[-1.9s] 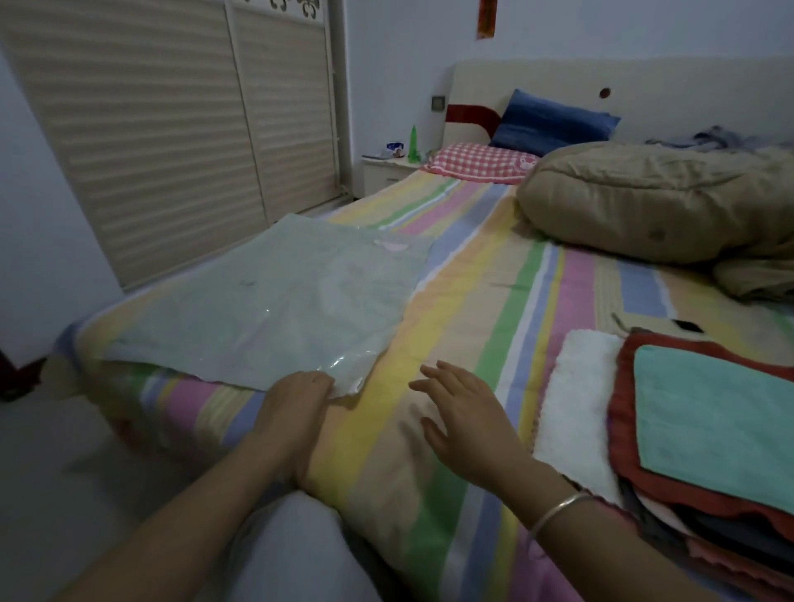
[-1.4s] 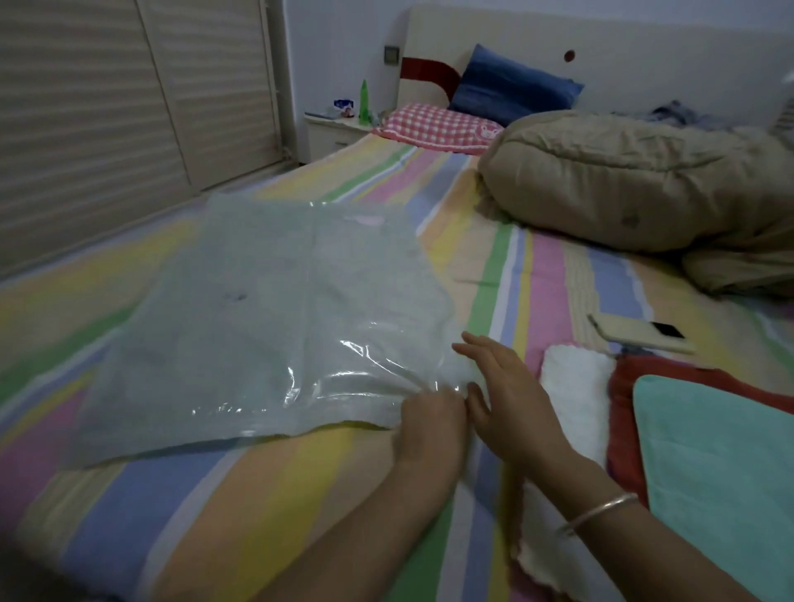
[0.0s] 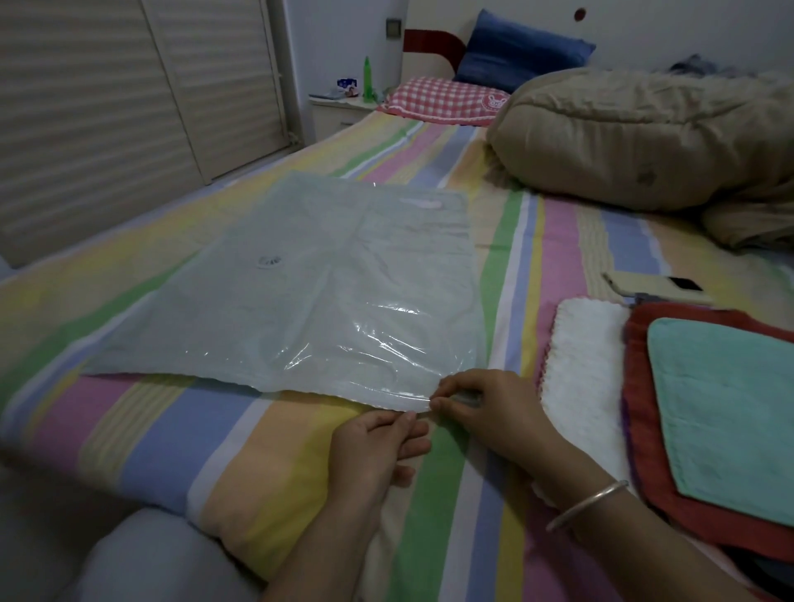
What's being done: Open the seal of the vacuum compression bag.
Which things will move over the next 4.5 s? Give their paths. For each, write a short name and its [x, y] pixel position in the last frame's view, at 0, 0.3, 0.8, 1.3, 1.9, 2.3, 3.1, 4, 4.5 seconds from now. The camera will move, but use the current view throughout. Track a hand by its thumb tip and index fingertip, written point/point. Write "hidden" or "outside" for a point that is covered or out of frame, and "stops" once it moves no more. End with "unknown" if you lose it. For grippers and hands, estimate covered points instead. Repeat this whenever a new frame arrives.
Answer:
left hand: [414, 410]/[417, 417] [415, 413]/[416, 417] [416, 412]/[420, 421] [409, 424]/[418, 426] [411, 408]/[422, 429] [410, 415]/[417, 444] [370, 374]/[363, 386] [363, 330]/[339, 338] [343, 353]/[337, 379]
right hand: [430, 399]/[436, 398] [431, 400]/[434, 397] [423, 407]/[425, 408] [425, 394]/[428, 401] [429, 400]/[433, 406] [449, 362]/[451, 369] [462, 377]/[467, 379] [429, 293]/[435, 300] [363, 353]/[355, 343]

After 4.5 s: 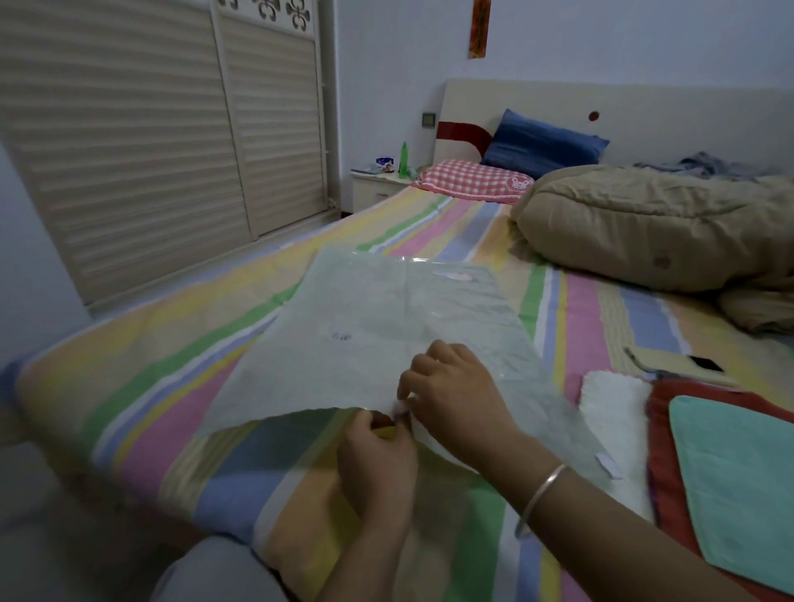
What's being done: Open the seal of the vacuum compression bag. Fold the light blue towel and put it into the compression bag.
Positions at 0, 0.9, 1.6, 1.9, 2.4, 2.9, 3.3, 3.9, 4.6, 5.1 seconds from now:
clear plastic vacuum compression bag: [397, 341] [409, 339] [415, 344] [413, 346] [398, 335] stops
light blue towel: [747, 490] [747, 490] [747, 490] [747, 490] [747, 490] [747, 490] outside outside outside outside
left hand: [399, 405]/[395, 428] [357, 384]/[357, 410] [340, 427]/[312, 425] [393, 422]/[353, 344] [383, 404]/[394, 375] [613, 499]/[636, 463] outside outside [721, 454]/[706, 442] [691, 460]/[704, 429]
right hand: [416, 407]/[411, 398] [403, 368]/[386, 344] [372, 320]/[372, 306] [514, 465]/[517, 403] [503, 388]/[500, 368] [638, 476]/[627, 427] outside outside outside/[790, 578] outside/[776, 571]

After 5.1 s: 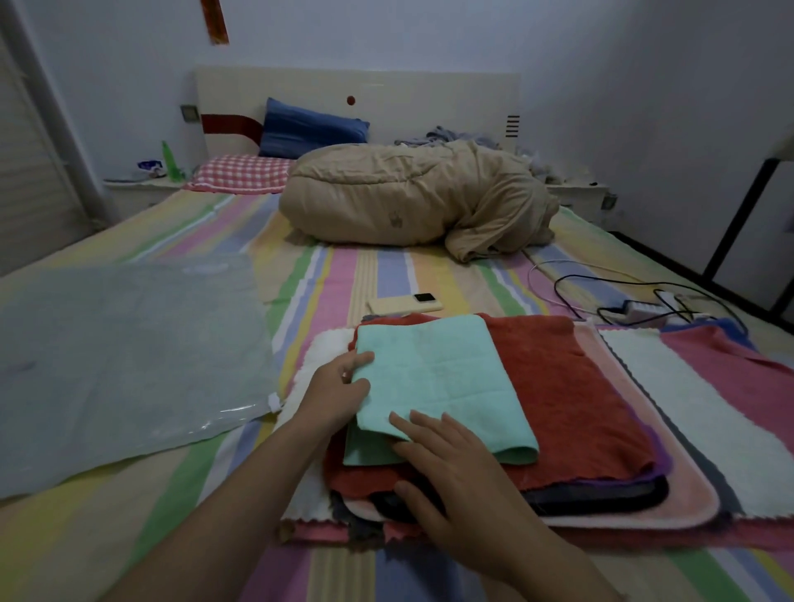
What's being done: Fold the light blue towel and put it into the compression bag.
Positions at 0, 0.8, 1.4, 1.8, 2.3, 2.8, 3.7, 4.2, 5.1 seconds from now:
clear plastic vacuum compression bag: [124, 360] [124, 360] [124, 360] [124, 360] [124, 360] [124, 360] [124, 360] [92, 367] [92, 404]
light blue towel: [438, 387] [447, 386] [460, 407] [463, 405] [424, 406] [423, 401] [400, 406] [176, 413] [169, 509]
left hand: [359, 386]/[372, 355] [457, 386]/[452, 339] [488, 416]/[469, 368] [487, 424]/[458, 378] [378, 338]/[390, 348] [399, 347]/[378, 328] [347, 394]/[352, 359] [84, 455]/[91, 438] [118, 422]/[118, 436]
right hand: [396, 485]/[390, 450] [494, 396]/[494, 395] [477, 372]/[481, 345] [509, 381]/[538, 381] [406, 375]/[408, 360] [436, 379]/[416, 352] [393, 395]/[407, 399] [204, 413]/[208, 386] [197, 517]/[213, 485]

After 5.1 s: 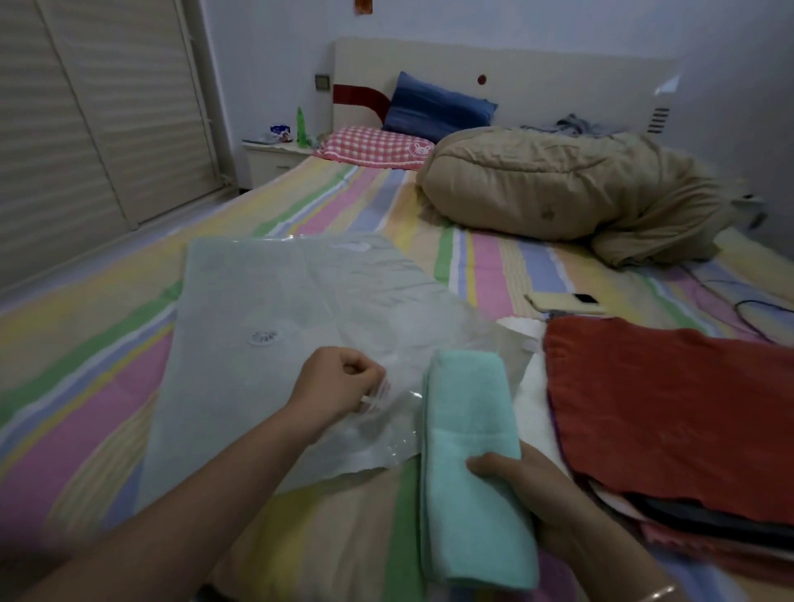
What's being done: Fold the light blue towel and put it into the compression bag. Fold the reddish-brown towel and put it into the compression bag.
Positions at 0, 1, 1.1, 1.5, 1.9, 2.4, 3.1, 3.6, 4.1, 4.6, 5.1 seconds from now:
clear plastic vacuum compression bag: [323, 348] [360, 379] [357, 377] [340, 355] [326, 349] [365, 363] [358, 342] [339, 328] [341, 331] [373, 358] [351, 374]
light blue towel: [475, 462] [377, 373] [367, 371] [316, 334] [294, 324] [318, 337] [300, 310] [250, 280] [227, 274] [234, 258] [234, 258]
left hand: [377, 371]/[381, 383] [248, 335]/[246, 324] [190, 353]/[174, 359] [186, 369]/[184, 372] [152, 342]/[118, 338] [189, 308]/[181, 302] [231, 301]/[195, 294] [233, 305]/[180, 293] [231, 309]/[178, 290] [188, 316]/[167, 310] [323, 345]/[325, 316]
right hand: [463, 471]/[455, 445] [359, 362]/[363, 359] [345, 360]/[351, 358] [284, 315]/[294, 314] [289, 305]/[306, 328] [309, 360]/[304, 325] [259, 307]/[259, 289] [220, 284]/[214, 269] [200, 277]/[192, 261] [281, 324]/[284, 308] [292, 445]/[274, 413]

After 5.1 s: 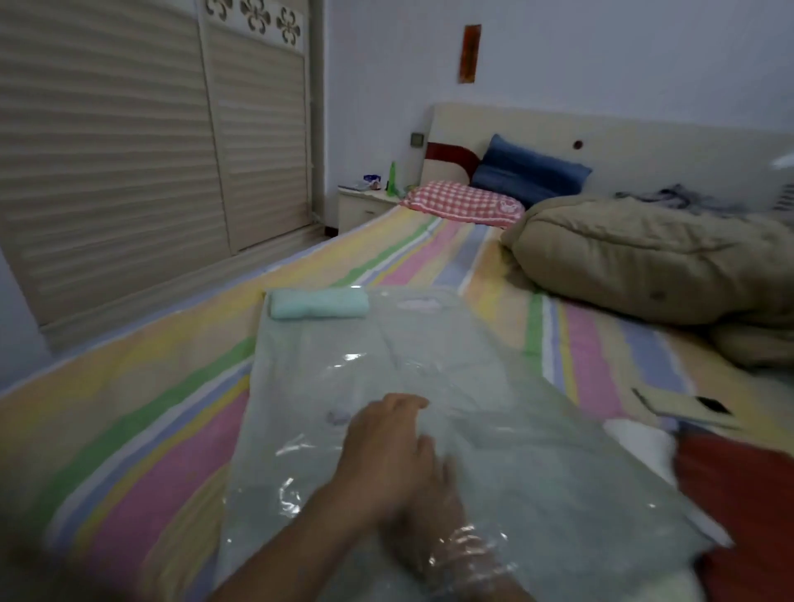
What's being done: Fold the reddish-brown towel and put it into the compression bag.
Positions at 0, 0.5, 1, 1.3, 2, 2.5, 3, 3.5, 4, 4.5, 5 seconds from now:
clear plastic vacuum compression bag: [416, 434] [367, 397] stops
reddish-brown towel: [751, 515] [751, 515] [773, 545] [772, 544] [713, 493] [670, 494] [650, 493] [673, 487] [709, 514] [678, 530] [646, 512]
left hand: [430, 434]/[428, 394] outside/[742, 587] outside outside [745, 463]/[739, 467] [695, 434]/[696, 441] [686, 427]/[681, 430] outside outside outside outside
right hand: [373, 533]/[359, 492] outside outside outside outside outside outside outside outside outside outside

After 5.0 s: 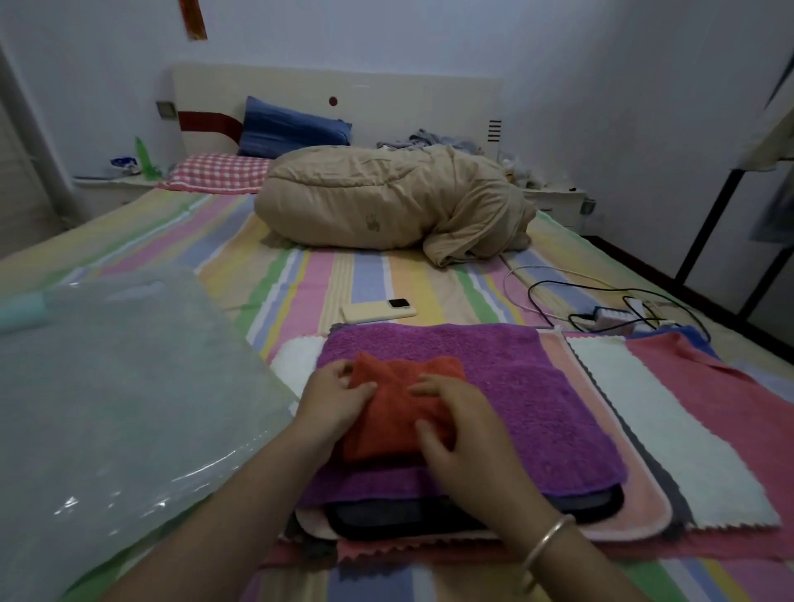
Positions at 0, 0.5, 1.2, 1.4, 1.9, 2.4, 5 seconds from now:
clear plastic vacuum compression bag: [112, 403] [112, 403] [112, 403] [112, 403] [112, 403] [112, 403] [172, 430]
reddish-brown towel: [399, 403] [388, 408] [418, 421] [426, 418] [372, 415] [355, 410] [135, 345]
left hand: [375, 386]/[376, 372] [352, 389]/[340, 359] [369, 393]/[366, 363] [431, 398]/[428, 350] [322, 393]/[339, 371] [346, 377]/[342, 377] [6, 326]/[24, 323]
right hand: [420, 421]/[409, 389] [437, 401]/[460, 380] [477, 424]/[470, 383] [474, 417]/[470, 372] [365, 402]/[375, 344] [334, 406]/[333, 364] [117, 348]/[118, 349]

